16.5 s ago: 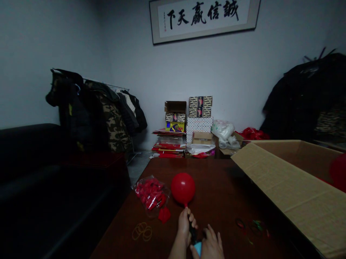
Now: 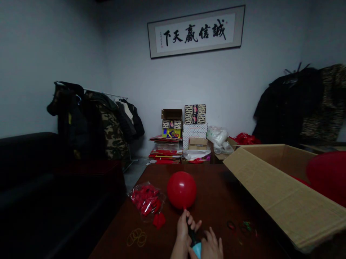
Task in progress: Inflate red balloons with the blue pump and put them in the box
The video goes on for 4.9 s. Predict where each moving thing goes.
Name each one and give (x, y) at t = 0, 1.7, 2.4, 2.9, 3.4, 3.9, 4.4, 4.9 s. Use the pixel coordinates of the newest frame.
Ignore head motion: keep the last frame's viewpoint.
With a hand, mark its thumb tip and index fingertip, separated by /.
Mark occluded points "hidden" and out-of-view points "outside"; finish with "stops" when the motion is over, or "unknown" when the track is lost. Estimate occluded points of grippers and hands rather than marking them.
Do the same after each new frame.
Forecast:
small red balloon: (182, 190) (176, 177) (175, 183) (178, 172) (167, 171) (188, 170) (170, 171) (158, 168)
blue and black hand pump: (195, 243) (203, 239) (201, 241) (205, 250) (205, 247) (200, 231) (202, 233) (203, 246)
left hand: (186, 208)/(187, 216) (185, 186)/(186, 194) (185, 190)/(187, 198) (179, 182)/(180, 189) (176, 178)/(177, 186) (189, 188)/(192, 197) (182, 183)/(185, 190) (174, 180)/(177, 187)
right hand: (192, 245)/(198, 239) (201, 243)/(206, 235) (199, 245)/(205, 235) unknown

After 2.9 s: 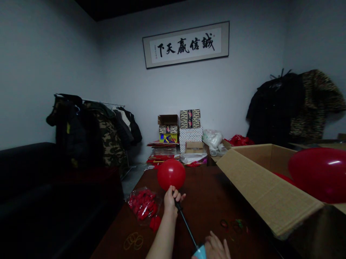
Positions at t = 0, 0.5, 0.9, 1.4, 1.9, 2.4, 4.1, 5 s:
small red balloon: (171, 175) (161, 174) (180, 172) (163, 174) (153, 171) (174, 172) (150, 167) (167, 189)
blue and black hand pump: (196, 245) (195, 242) (191, 228) (192, 229) (194, 241) (185, 217) (190, 238) (190, 230)
left hand: (173, 184)/(173, 191) (170, 181)/(170, 188) (180, 188)/(184, 197) (174, 184)/(177, 191) (168, 182)/(170, 188) (173, 186)/(175, 193) (163, 182)/(164, 187) (175, 189)/(177, 199)

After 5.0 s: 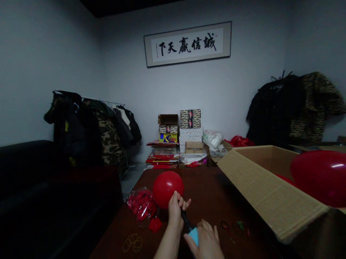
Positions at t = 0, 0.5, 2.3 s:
small red balloon: (168, 189) (152, 177) (165, 178)
blue and black hand pump: (192, 232) (197, 245) (189, 228)
left hand: (177, 189)/(179, 200) (166, 183)/(166, 193) (173, 188)/(175, 197)

